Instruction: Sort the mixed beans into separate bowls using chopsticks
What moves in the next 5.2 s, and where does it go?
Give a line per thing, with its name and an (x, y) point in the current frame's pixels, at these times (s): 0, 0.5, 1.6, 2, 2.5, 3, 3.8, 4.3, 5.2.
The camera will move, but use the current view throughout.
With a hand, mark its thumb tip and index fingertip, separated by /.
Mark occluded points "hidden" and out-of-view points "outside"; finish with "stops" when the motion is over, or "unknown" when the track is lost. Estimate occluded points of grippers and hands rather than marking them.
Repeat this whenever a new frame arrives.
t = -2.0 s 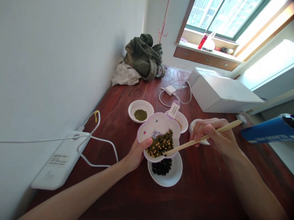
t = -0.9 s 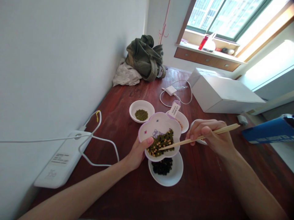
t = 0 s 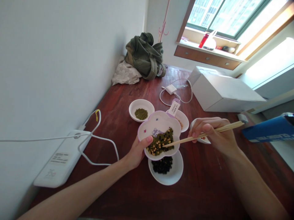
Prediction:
pair of wooden chopsticks: (204, 135) (204, 135) (205, 136) (204, 136) (208, 137) (211, 135) (209, 136) (209, 136) (202, 135)
right hand: (203, 127)/(195, 140) (205, 126)/(196, 140) (206, 129)/(196, 141) (205, 129)/(197, 142) (213, 129)/(203, 142) (214, 128)/(205, 142) (212, 128)/(203, 141) (211, 128)/(203, 142) (204, 125)/(196, 139)

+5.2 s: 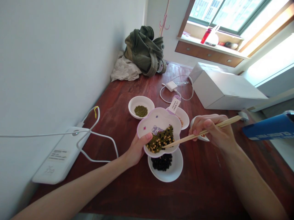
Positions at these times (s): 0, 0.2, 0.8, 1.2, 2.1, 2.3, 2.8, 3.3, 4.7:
pair of wooden chopsticks: (203, 133) (201, 132) (206, 134) (202, 136) (194, 139) (195, 140) (201, 140) (197, 136) (198, 135)
right hand: (205, 122)/(196, 136) (205, 123)/(195, 136) (215, 126)/(200, 138) (210, 131)/(197, 141) (201, 134)/(188, 143) (200, 137)/(190, 146) (205, 135)/(193, 145) (195, 127)/(189, 141) (200, 129)/(191, 141)

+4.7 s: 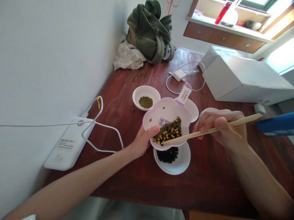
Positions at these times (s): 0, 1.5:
pair of wooden chopsticks: (211, 130) (206, 134)

